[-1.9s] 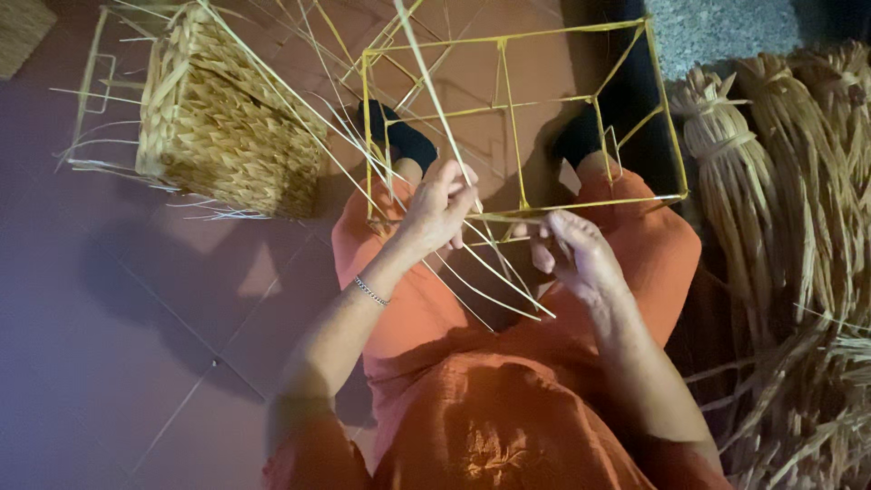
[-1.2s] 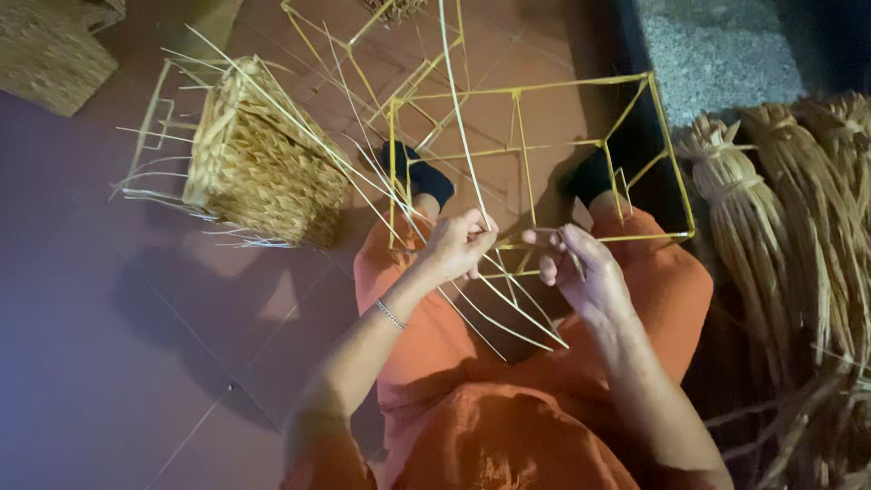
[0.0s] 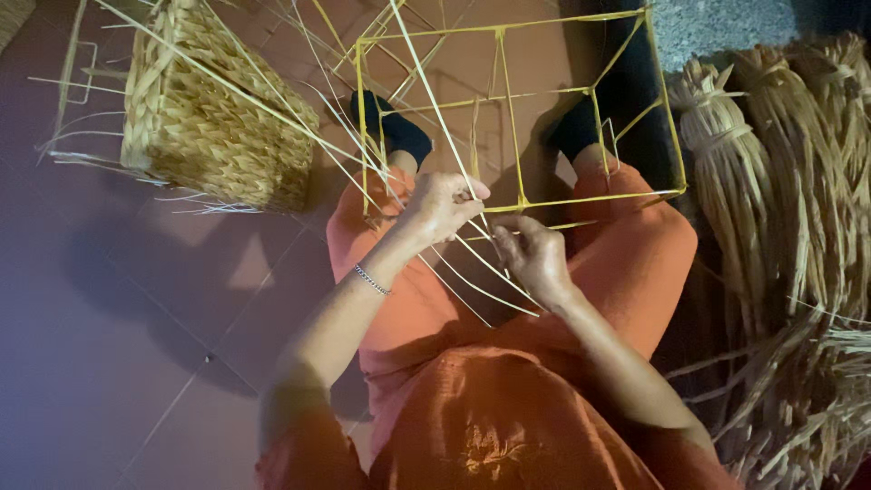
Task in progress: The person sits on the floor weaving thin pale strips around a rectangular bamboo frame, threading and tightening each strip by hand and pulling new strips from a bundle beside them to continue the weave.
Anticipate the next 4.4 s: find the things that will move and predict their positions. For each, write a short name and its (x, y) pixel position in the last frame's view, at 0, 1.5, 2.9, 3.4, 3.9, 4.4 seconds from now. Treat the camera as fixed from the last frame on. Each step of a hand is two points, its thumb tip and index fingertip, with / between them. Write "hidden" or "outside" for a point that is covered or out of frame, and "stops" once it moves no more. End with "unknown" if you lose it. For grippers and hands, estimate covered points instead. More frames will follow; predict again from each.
thin pale strip: (448, 136) (413, 130) (465, 114) (510, 115) (505, 101) (475, 95)
short tan fiber strand: (475, 157) (476, 250) (502, 223) (508, 180) (499, 218) (513, 204)
left hand: (480, 205)/(485, 195) (478, 197)/(474, 203) (479, 219)/(481, 196) (492, 203)/(494, 193) (483, 212)/(490, 214) (485, 210)/(494, 184)
right hand: (496, 229)/(497, 225) (477, 227)/(472, 231) (534, 236)/(533, 234) (521, 157)/(526, 149) (506, 232)/(515, 215) (535, 208)/(537, 203)

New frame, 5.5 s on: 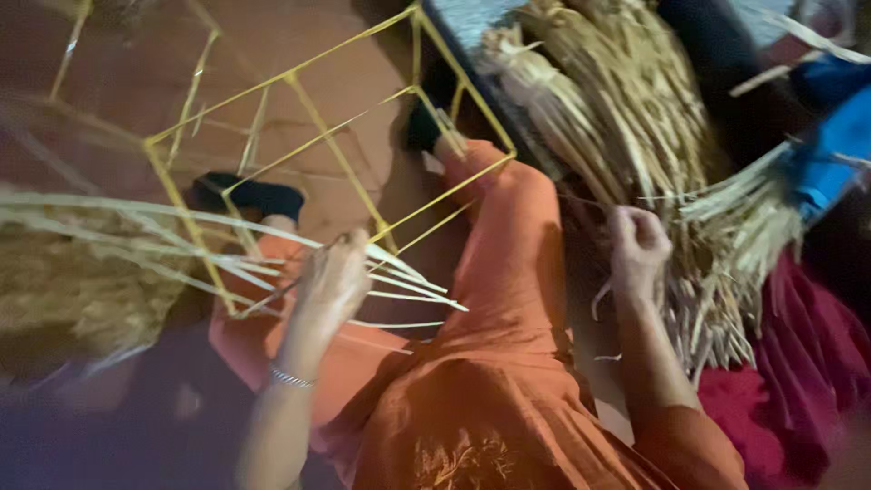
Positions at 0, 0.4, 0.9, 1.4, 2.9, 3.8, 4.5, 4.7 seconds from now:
yellow rectangular frame: (333, 157) (338, 157) (334, 161) (351, 156) (347, 138) stops
thin pale strip: (231, 223) (255, 230) (248, 229) (230, 216) (178, 190) (210, 219) (198, 223) (205, 205)
thin pale strip: hidden hidden (700, 207) (446, 214) (291, 133) (328, 164) (308, 162) (304, 169)
short tan fiber strand: (388, 259) (400, 264) (391, 259) (393, 241) (392, 230) (407, 230) (382, 195) (374, 195)
left hand: (352, 258)/(355, 246) (358, 251)/(359, 249) (357, 248)/(358, 247) (372, 240)/(369, 222) (350, 190)/(342, 185) (368, 213)/(359, 210) (377, 218)/(369, 211) (377, 220)/(382, 212)
right hand: (622, 201)/(618, 204) (680, 196)/(674, 195) (649, 200)/(644, 193) (434, 373)/(410, 358) (400, 234)/(406, 226) (433, 226)/(438, 235) (410, 200)/(400, 213) (401, 244)/(394, 240)

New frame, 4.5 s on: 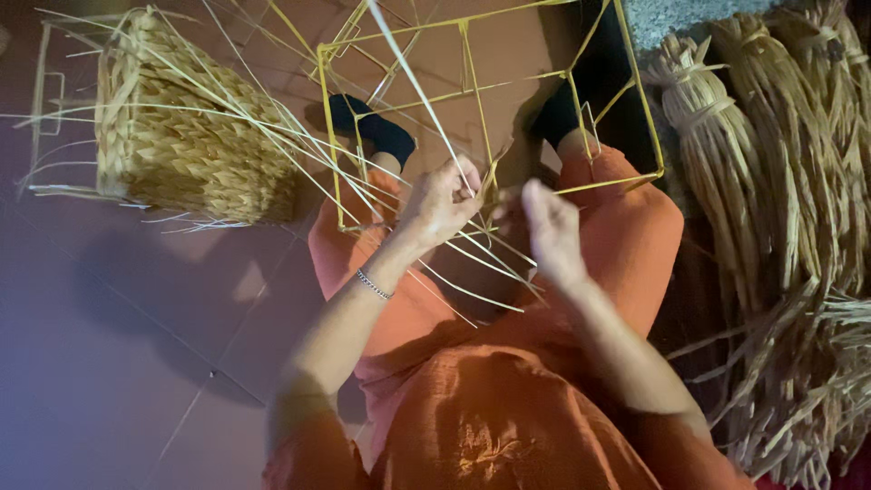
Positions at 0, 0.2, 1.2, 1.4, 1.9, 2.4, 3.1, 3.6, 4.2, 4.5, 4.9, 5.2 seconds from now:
thin pale strip: (320, 143) (331, 128) hidden hidden hidden hidden hidden hidden hidden hidden hidden hidden
thin pale strip: (435, 120) (428, 125) (459, 116) (420, 108) (426, 116) (410, 112) (451, 96) (435, 101) (489, 96) (462, 92) (460, 87) (448, 149)
short tan fiber strand: (493, 177) (483, 174) (481, 219) (482, 219) (485, 217) (488, 216) (500, 204) (494, 177) (495, 218) (502, 213) (497, 179) (496, 189)
left hand: (478, 198)/(473, 188) (477, 200)/(485, 194) (474, 204)/(471, 208) (477, 196)/(477, 198) (482, 201)/(475, 197) (477, 200)/(495, 171) (479, 204)/(484, 177) (479, 203)/(484, 177) (481, 218)/(490, 216) (483, 211)/(484, 188) (482, 204)/(484, 176) (482, 201)/(485, 200)
right hand: (519, 192)/(502, 201) (491, 232)/(485, 225) (464, 228)/(486, 220) (465, 229)/(478, 225) (476, 221)/(460, 225) (495, 225)/(498, 224) (515, 215)/(516, 197) (502, 169)/(504, 160) (506, 233)/(513, 215) (509, 227)/(508, 206) (505, 180)/(496, 164) (523, 189)/(521, 176)

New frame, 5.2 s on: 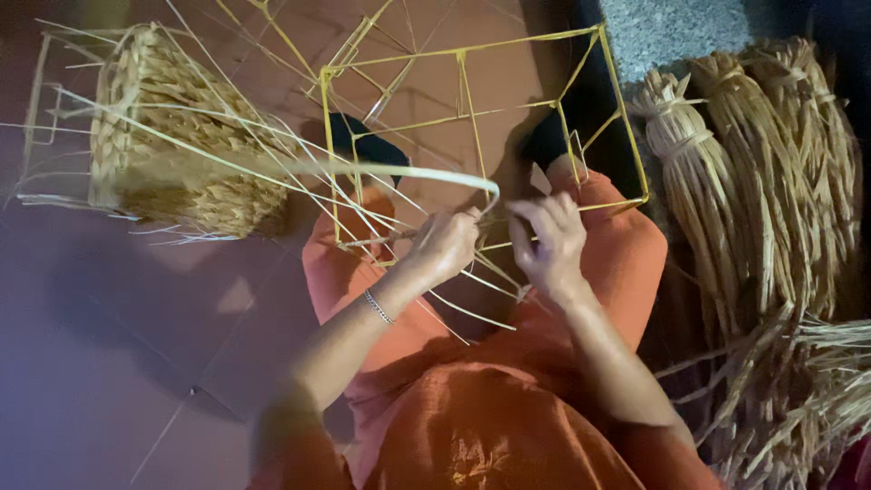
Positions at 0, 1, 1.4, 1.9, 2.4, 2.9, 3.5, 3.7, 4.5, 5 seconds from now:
yellow rectangular frame: (476, 133) (474, 136) (461, 143) (441, 150) (452, 157) (456, 154) (468, 149) stops
thin pale strip: (442, 176) (430, 135) (384, 158) (380, 190) (392, 199) (400, 198) (398, 165) (401, 165) (398, 180) (391, 197)
short tan fiber strand: (487, 215) (486, 228) (470, 229) (454, 231) (462, 235) (468, 231) (483, 221) stops
long tan fiber strand: hidden hidden hidden hidden hidden (662, 311) (597, 287) (589, 285) stops
left hand: (474, 226)/(476, 225) (455, 219)/(449, 192) (458, 241)/(465, 226) (448, 232)/(444, 232) (457, 239)/(451, 235) (464, 231)/(455, 230) (477, 224)/(469, 223) (483, 221)/(480, 219) (479, 226)/(459, 229) (482, 227)/(463, 232)
right hand: (513, 217)/(512, 205) (500, 221)/(508, 219) (484, 229)/(495, 211) (613, 295)/(620, 289) (698, 314)/(701, 280) (738, 336)/(708, 287) (514, 270)/(518, 260) (502, 255)/(502, 255) (483, 257)/(481, 259) (494, 253)/(490, 254)

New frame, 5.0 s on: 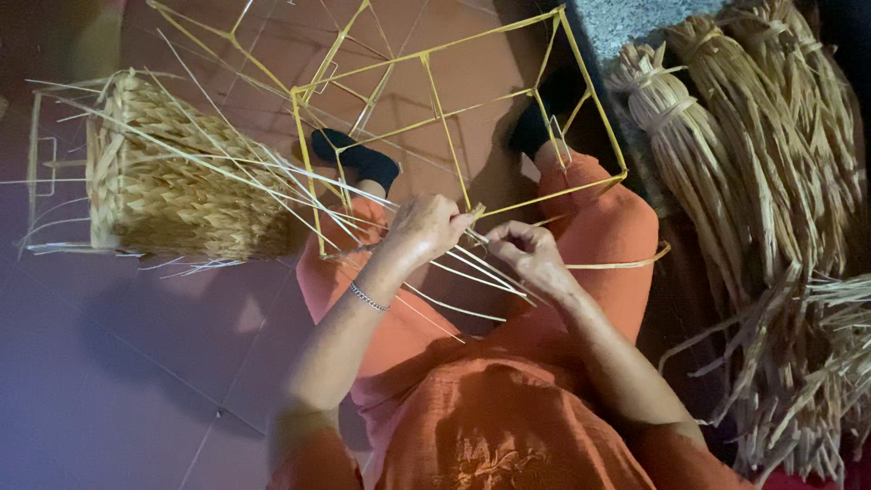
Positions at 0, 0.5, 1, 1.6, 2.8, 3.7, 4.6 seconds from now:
thin pale strip: (378, 200) (377, 198) (379, 195) (391, 190) (394, 192) (399, 196) (404, 195)
long tan fiber strand: (585, 267) (579, 272) (577, 276) (597, 261) (574, 144) (573, 254) (515, 176)
left hand: (474, 219)/(455, 226) (472, 218)/(455, 228) (468, 219)/(459, 216) (468, 223)/(477, 215) (468, 224)/(475, 220) (476, 228)/(476, 212) (477, 222)/(480, 220)
right hand: (489, 243)/(485, 245) (469, 232)/(466, 230) (466, 223)/(465, 231) (505, 236)/(509, 227) (495, 234)/(498, 210) (555, 305)/(562, 305) (533, 105)/(546, 88)

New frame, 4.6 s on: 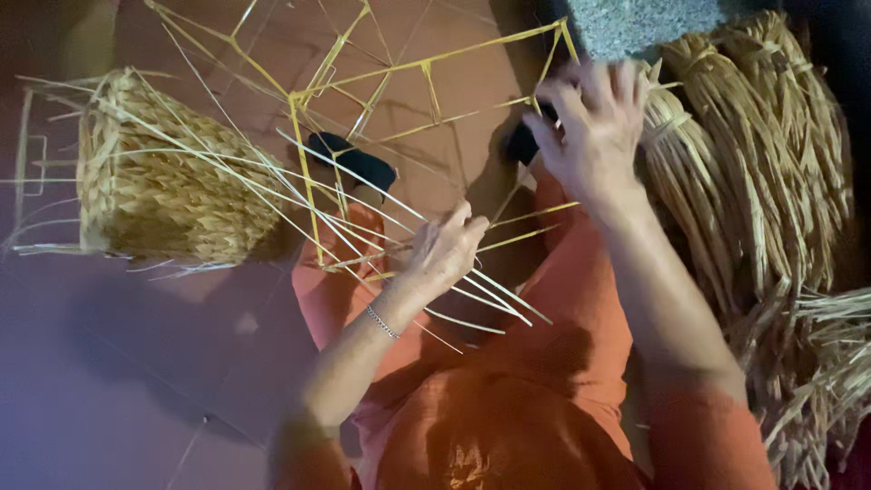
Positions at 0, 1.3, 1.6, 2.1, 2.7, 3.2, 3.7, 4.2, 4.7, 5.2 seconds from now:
yellow rectangular frame: (449, 147) (453, 147) (451, 146) (454, 144) (451, 146) (452, 143) (448, 152) (432, 160) stops
thin pale strip: (401, 206) (406, 204) (406, 204) (408, 200) (413, 204) (413, 205) (401, 206) (398, 221) stops
long tan fiber strand: (514, 191) (591, 151) (584, 204) (560, 210) (534, 138) (536, 204) (567, 236) (565, 298) (569, 294) (569, 293)
left hand: (474, 234)/(477, 231) (476, 235)/(484, 210) (478, 234)/(485, 212) (487, 234)/(496, 208) (478, 233)/(493, 221) (489, 227)/(511, 194) (484, 231)/(499, 211) (474, 233)/(488, 229) stops
right hand: (533, 120)/(547, 105) (486, 243)/(482, 237) (525, 293)/(528, 287) (678, 255)/(634, 253) (614, 24)/(532, 59) (585, 193)/(580, 198) (528, 288)/(539, 291) (797, 340)/(764, 326) (861, 325)/(826, 323) outside/(857, 336)

